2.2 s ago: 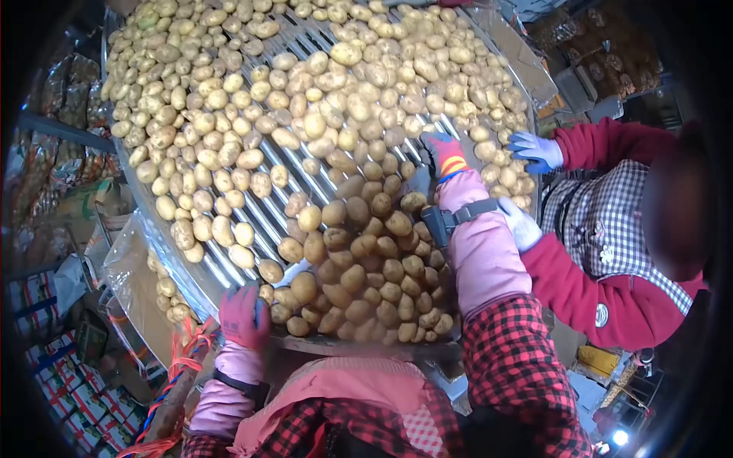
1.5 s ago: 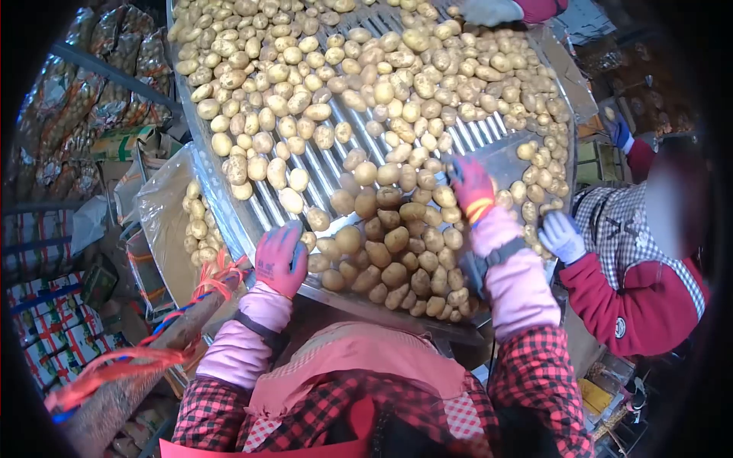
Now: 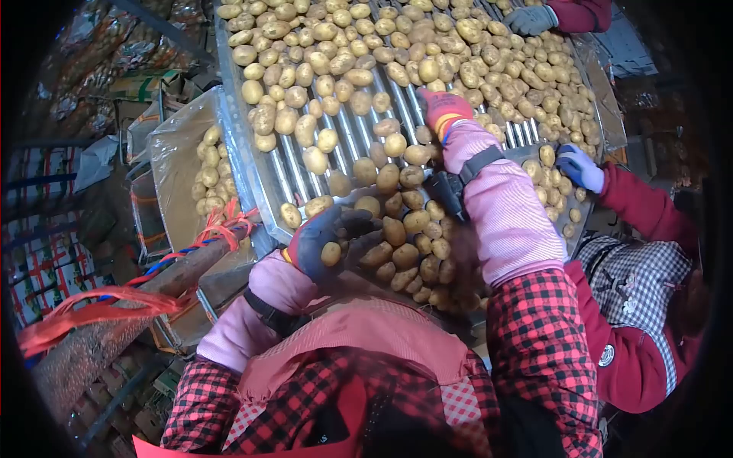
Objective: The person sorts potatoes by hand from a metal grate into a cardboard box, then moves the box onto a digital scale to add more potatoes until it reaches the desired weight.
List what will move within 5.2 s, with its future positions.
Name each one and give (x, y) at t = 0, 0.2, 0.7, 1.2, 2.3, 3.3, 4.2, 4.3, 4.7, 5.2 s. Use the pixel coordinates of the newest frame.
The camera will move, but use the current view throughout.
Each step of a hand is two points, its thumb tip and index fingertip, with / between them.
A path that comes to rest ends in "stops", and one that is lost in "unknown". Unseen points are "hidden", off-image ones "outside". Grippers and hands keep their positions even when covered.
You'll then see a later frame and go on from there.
small yellow potato: (331, 253) (311, 261) (288, 306) (185, 325) hidden hidden hidden hidden hidden hidden
left hand: (365, 235)/(376, 217) (345, 251)/(358, 232) (288, 306)/(310, 297) (173, 325)/(181, 316) (366, 299)/(388, 282) (408, 246)/(420, 208) (326, 223)/(327, 202) (324, 220)/(325, 198) (327, 214)/(320, 183) (327, 212)/(322, 181)
right hand: (427, 108)/(419, 87) (464, 113)/(463, 111) (339, 289)/(344, 246) (143, 309)/(117, 298) (547, 413)/(577, 408) (426, 341)/(443, 327) (449, 319)/(463, 301) (459, 293)/(479, 275) (474, 215)/(504, 199) (424, 188)/(433, 164)

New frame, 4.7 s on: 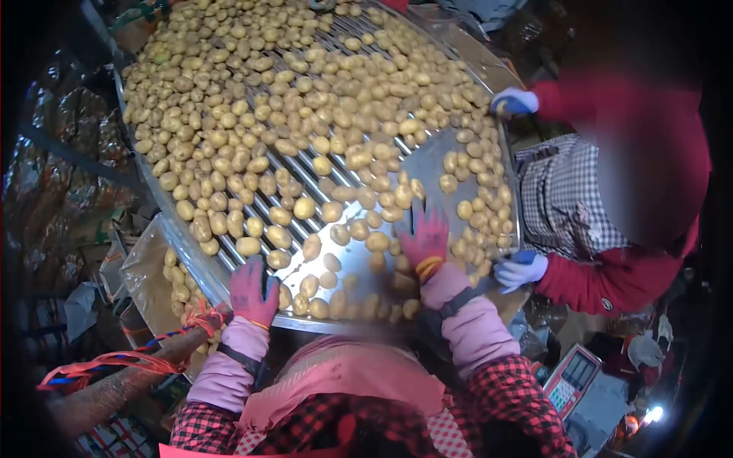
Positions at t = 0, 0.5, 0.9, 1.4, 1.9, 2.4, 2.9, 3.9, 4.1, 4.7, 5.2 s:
large round potato: hidden hidden hidden (314, 254) (335, 342) hidden hidden hidden hidden hidden hidden
yellow potato: hidden hidden hidden hidden hidden hidden hidden (312, 322) (249, 380) hidden hidden
left hand: (274, 282)/(258, 260) (274, 281)/(260, 258) (272, 280)/(259, 260) (275, 268)/(290, 251) (333, 314)/(354, 326) (351, 256)/(366, 256) (333, 311)/(338, 281) (329, 331)/(335, 313) (242, 378)/(246, 355) (239, 363)/(250, 358) (272, 357)/(275, 341)
right hand: (394, 226)/(413, 199) (337, 227)/(336, 204) (375, 143)/(381, 135) (308, 278)/(307, 228) (338, 316)/(343, 307) (420, 375)/(425, 374) (428, 289)/(437, 274) (419, 262)/(406, 256) (388, 308)/(376, 304) (390, 356)/(381, 348) (387, 317)/(383, 302)

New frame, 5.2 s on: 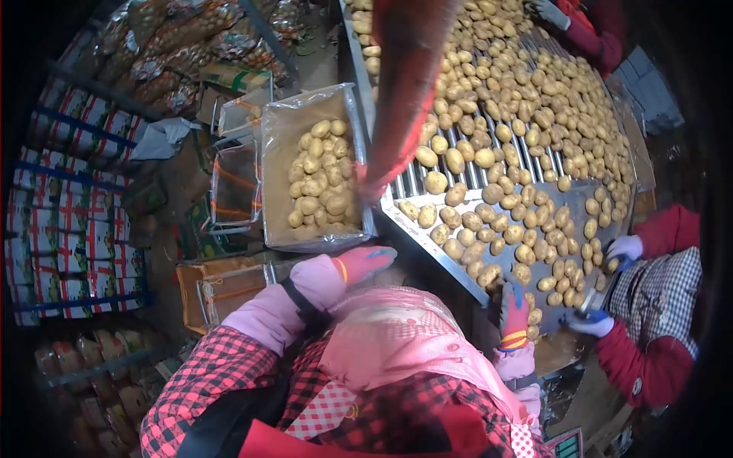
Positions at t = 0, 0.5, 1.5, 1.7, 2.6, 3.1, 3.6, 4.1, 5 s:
left hand: (390, 260)/(395, 250) (398, 259)/(407, 250) (477, 251)/(490, 233) (442, 198)/(450, 172) (442, 194)/(446, 169) (515, 213)/(540, 191) unknown
right hand: (505, 287)/(505, 275) (500, 248)/(524, 229) (487, 347)/(505, 331) (512, 329)/(529, 315) (534, 232)/(561, 211) (600, 338)/(628, 324) unknown

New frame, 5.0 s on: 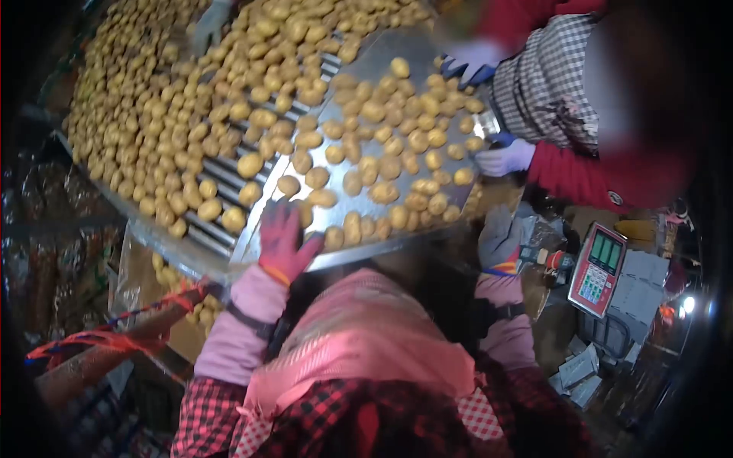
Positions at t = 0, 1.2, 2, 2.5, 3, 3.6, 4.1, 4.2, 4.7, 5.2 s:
oval yellow potato: hidden (286, 33) (308, 128) (204, 345) hidden hidden hidden hidden hidden hidden
oblong potato: hidden hidden hidden hidden hidden hidden (328, 103) (302, 129) (278, 231) (248, 280)
oval yellow potato: hidden hidden hidden hidden hidden hidden hidden hidden (257, 199) (256, 250)
left hand: (315, 238)/(302, 207) (232, 227)/(211, 209) (246, 223)/(229, 201) (188, 330)/(201, 315) (236, 255)/(243, 237) (241, 234)/(221, 214) (233, 234)/(212, 216) (238, 221)/(228, 202) (260, 222)/(268, 207) (247, 250)/(256, 228)
right hand: (489, 222)/(483, 215) (295, 38)/(282, 23) (288, 137)/(280, 122) (380, 208)/(370, 198) (316, 245)/(299, 214) (313, 95)/(308, 61) (331, 106)/(329, 94) (311, 130)/(306, 119) (262, 195)/(256, 160) (310, 83)/(303, 62)

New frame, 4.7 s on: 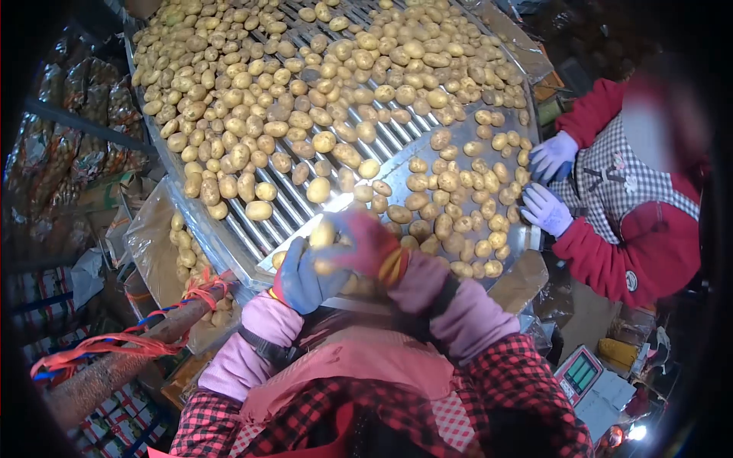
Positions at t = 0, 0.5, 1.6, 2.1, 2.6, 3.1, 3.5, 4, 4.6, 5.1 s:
oblong potato: (324, 266) (281, 302) (217, 423) hidden hidden hidden hidden hidden hidden hidden
oval yellow potato: (323, 235) (299, 277) (205, 409) hidden hidden hidden hidden hidden hidden hidden
left hand: (311, 251)/(323, 239) (291, 275)/(305, 256) (199, 418)/(197, 402) (179, 378)/(187, 365) (369, 309)/(367, 267) (284, 249)/(267, 218) (280, 241)/(263, 214) (275, 243)/(261, 216) (351, 277)/(349, 243) (294, 257)/(281, 229)
right hand: (330, 234)/(336, 196) (402, 130)/(404, 105) (183, 373)/(179, 365) (301, 350)/(296, 338) (436, 335)/(429, 321) (396, 254)/(408, 220) (328, 112)/(329, 79) (356, 137)/(356, 132) (435, 372)/(436, 360) (343, 157)/(348, 121)

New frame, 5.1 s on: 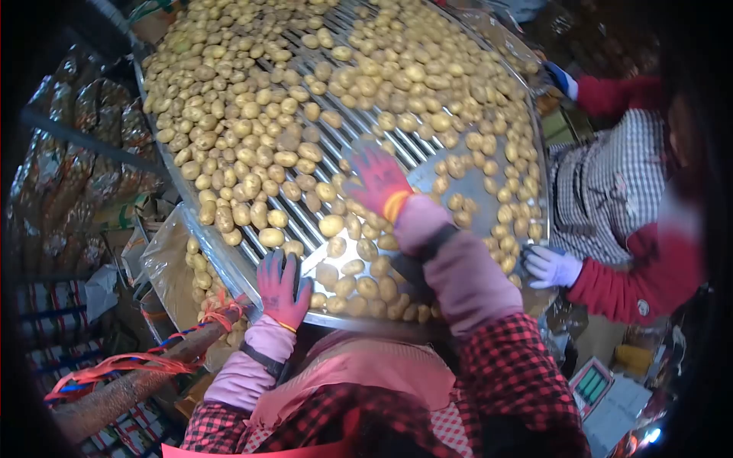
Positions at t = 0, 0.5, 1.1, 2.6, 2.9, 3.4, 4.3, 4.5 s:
handful of tiny potatoes: hidden hidden hidden (275, 287) (281, 286) (290, 319) hidden hidden
left hand: (306, 283)/(294, 257) (301, 279)/(286, 253) (297, 279)/(284, 255) (273, 274)/(286, 261) (277, 267)/(300, 253) (311, 321)/(318, 307) (224, 387)/(220, 390) (248, 387)/(246, 379)
right hand: (350, 187)/(354, 152) (378, 135)/(366, 125) (365, 151)/(354, 141) (313, 135)/(303, 123) (338, 203)/(336, 188) (364, 275)/(358, 249) (426, 349)/(433, 330) (404, 337)/(412, 315)

